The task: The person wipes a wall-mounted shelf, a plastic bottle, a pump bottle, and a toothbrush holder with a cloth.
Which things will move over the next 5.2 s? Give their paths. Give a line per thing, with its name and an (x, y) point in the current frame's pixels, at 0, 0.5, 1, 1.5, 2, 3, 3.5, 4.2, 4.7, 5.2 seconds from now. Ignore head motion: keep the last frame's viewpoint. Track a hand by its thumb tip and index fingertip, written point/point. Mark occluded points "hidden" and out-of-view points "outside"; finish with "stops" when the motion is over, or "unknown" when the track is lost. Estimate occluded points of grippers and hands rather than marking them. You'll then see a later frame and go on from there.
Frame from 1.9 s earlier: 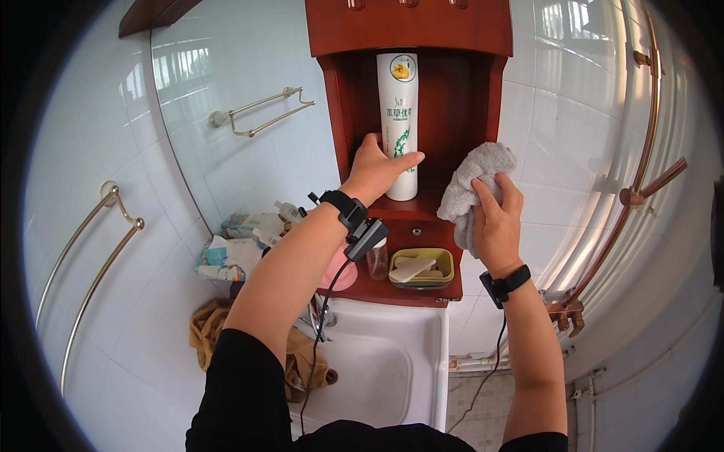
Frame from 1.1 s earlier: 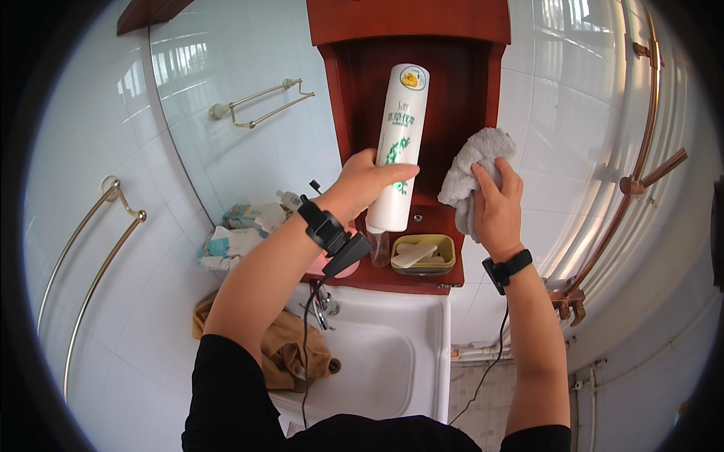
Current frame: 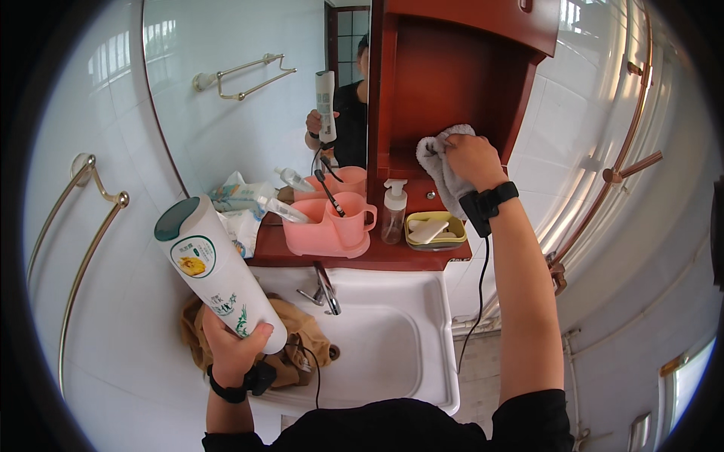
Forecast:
tall white shampoo bottle: (223, 280) (214, 288) (238, 292) (250, 290) (221, 306) (236, 309) (244, 308) (248, 305) (249, 305) (276, 301)
gray cloth: (445, 164) (411, 159) (460, 165) (411, 161) (452, 107) (429, 67) (471, 112) (476, 109) (462, 170) (404, 171)
left hand: (262, 327)/(238, 289) (249, 331)/(229, 297) (285, 322)/(260, 289) (275, 328)/(250, 300) (251, 343)/(226, 313) (265, 348)/(240, 315) (273, 347)/(248, 313) (277, 344)/(252, 312) (281, 345)/(259, 314) (305, 344)/(285, 311)
right hand: (450, 150)/(448, 147) (406, 148)/(411, 146) (479, 151)/(481, 154) (411, 148)/(412, 146) (459, 82)/(458, 68) (430, 64)/(417, 43) (482, 114)/(479, 97) (483, 115)/(479, 100) (462, 153)/(465, 158) (406, 147)/(398, 146)

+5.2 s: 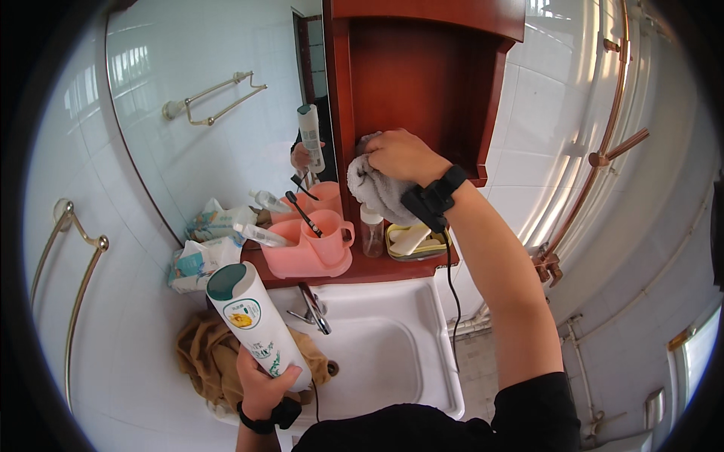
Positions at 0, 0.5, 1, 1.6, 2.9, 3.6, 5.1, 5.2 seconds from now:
tall white shampoo bottle: (261, 330) (258, 337) (252, 338) (240, 340) (262, 334) (291, 323) (392, 288) (392, 295)
gray cloth: (378, 183) (376, 196) (336, 146) (338, 76) (448, 183) (490, 78) (422, 296) (425, 300)
left hand: (295, 370)/(272, 339) (292, 376)/(268, 344) (286, 376)/(263, 346) (277, 377)/(254, 348) (290, 371)/(271, 342) (321, 362)/(305, 331) (396, 331)/(381, 306) (398, 335)/(381, 308)
right hand: (377, 158)/(369, 157) (377, 149)/(374, 143) (330, 145)/(370, 107) (333, 49)/(357, 27) (454, 182)/(452, 179) (477, 84)/(480, 79) (408, 305)/(446, 252) (407, 310)/(444, 255)

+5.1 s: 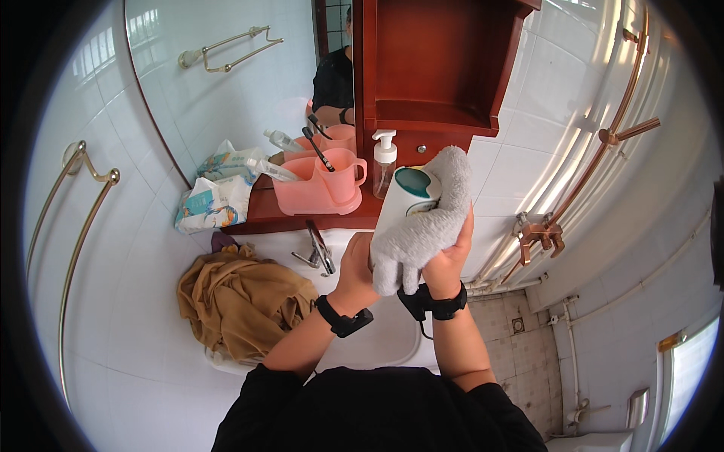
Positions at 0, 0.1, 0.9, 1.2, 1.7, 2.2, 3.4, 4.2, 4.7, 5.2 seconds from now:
tall white shampoo bottle: (399, 224) (399, 230) (390, 257) (391, 253) (394, 263) (407, 296) (391, 238) (385, 251) (391, 286) (372, 263)
gray cloth: (430, 226) (433, 230) (424, 241) (420, 230) (454, 226) (459, 230) (422, 224) (425, 244) (425, 227) (415, 253)
left hand: (401, 268)/(388, 241) (402, 272)/(387, 242) (369, 282)/(367, 253) (367, 284)/(364, 255) (386, 303)/(383, 270) (388, 340)/(416, 307) (405, 286)/(403, 247) (381, 302)/(404, 271) (349, 312)/(415, 317) (358, 286)/(390, 273)
right hand: (415, 234)/(455, 186) (415, 238)/(453, 189) (425, 239)/(424, 201) (425, 214)/(422, 191) (454, 219)/(441, 205) (451, 226)/(416, 212) (426, 207)/(435, 177) (425, 227)/(416, 204) (405, 201)/(377, 179) (413, 247)/(397, 221)

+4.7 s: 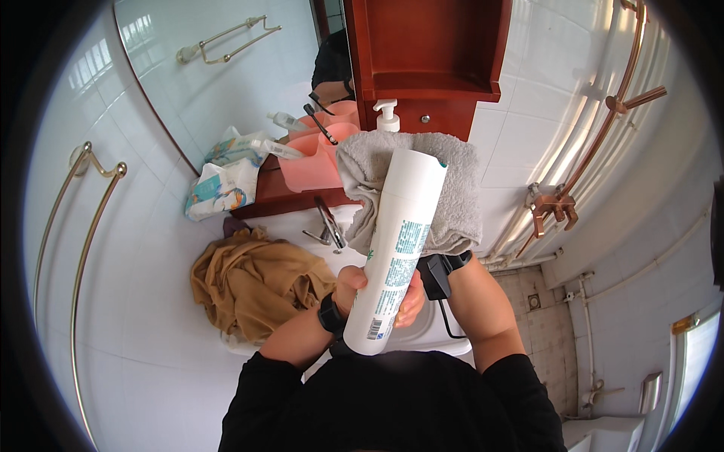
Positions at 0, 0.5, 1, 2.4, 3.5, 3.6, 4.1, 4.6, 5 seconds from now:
tall white shampoo bottle: (396, 251) (378, 230) (391, 223) (354, 197) (372, 213) (371, 213) (369, 214) (347, 193) (333, 188)
gray cloth: (428, 190) (422, 220) (416, 182) (380, 255) (410, 232) (412, 228) (398, 178) (377, 232) (376, 266)
left hand: (354, 280)/(422, 283) (364, 254)/(397, 241) (402, 264)/(396, 219) (336, 204)/(353, 182) (364, 235)/(361, 206) (363, 236)/(360, 206) (370, 242)/(359, 204) (337, 217)/(341, 190) (313, 207)/(339, 186)
right hand: (406, 163)/(378, 144) (418, 212)/(403, 189) (414, 174)/(426, 140) (383, 258)/(384, 225) (410, 221)/(398, 203) (417, 215)/(399, 201) (414, 148)/(384, 142) (375, 237)/(382, 183) (379, 283)/(374, 241)

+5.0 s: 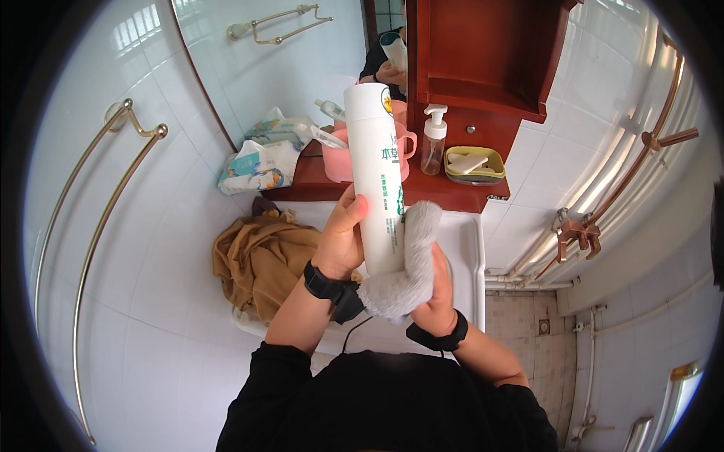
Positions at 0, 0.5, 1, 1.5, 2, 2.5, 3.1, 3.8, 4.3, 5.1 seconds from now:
tall white shampoo bottle: (379, 183) (394, 195) (401, 202) (379, 185) (398, 199) (425, 231) (430, 214) (425, 226) (419, 237) (399, 203)
gray cloth: (408, 266) (414, 234) (430, 196) (384, 226) (402, 230) (448, 194) (425, 268) (443, 252) (432, 213) (409, 241)
left hand: (358, 197)/(383, 182) (388, 212)/(399, 195) (381, 214)/(402, 198) (367, 205)/(367, 172) (376, 215)/(396, 197) (408, 257)/(418, 221) (407, 226)/(416, 197) (420, 268)/(413, 229) (422, 276)/(412, 226) (365, 215)/(387, 184)
right hand: (408, 282)/(411, 240) (422, 241)/(428, 192) (431, 187)/(432, 156) (394, 268)/(382, 218) (412, 261)/(402, 211) (454, 212)/(467, 153) (429, 290)/(446, 244) (451, 263)/(464, 206) (439, 197)/(461, 165) (407, 258)/(433, 204)

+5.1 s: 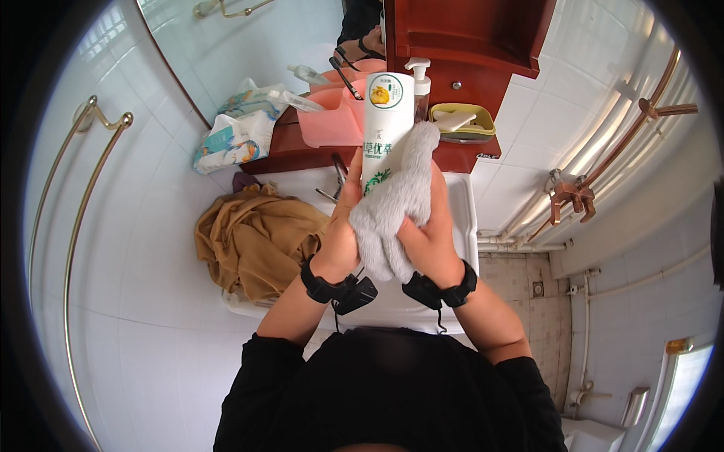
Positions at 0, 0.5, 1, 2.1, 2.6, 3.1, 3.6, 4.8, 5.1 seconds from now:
tall white shampoo bottle: (385, 164) (394, 153) (398, 168) (425, 232) (412, 227) (411, 221) (408, 200) (358, 155) (381, 152)
gray cloth: (397, 206) (414, 231) (418, 243) (476, 172) (464, 184) (466, 170) (455, 175) (438, 220) (411, 212)
left hand: (346, 178)/(371, 145) (405, 207)/(388, 158) (406, 213)/(386, 167) (397, 245)/(439, 251) (385, 219)/(428, 241) (404, 250)/(409, 214) (359, 193)/(428, 203) (331, 159)/(373, 164) (360, 175)/(389, 168)
right hand: (396, 224)/(422, 165) (412, 239)/(411, 218) (429, 220)/(403, 218) (491, 159)/(461, 143) (502, 144)/(439, 124) (483, 166)/(461, 151) (451, 154)/(421, 146) (457, 216)/(463, 188) (403, 241)/(430, 173)

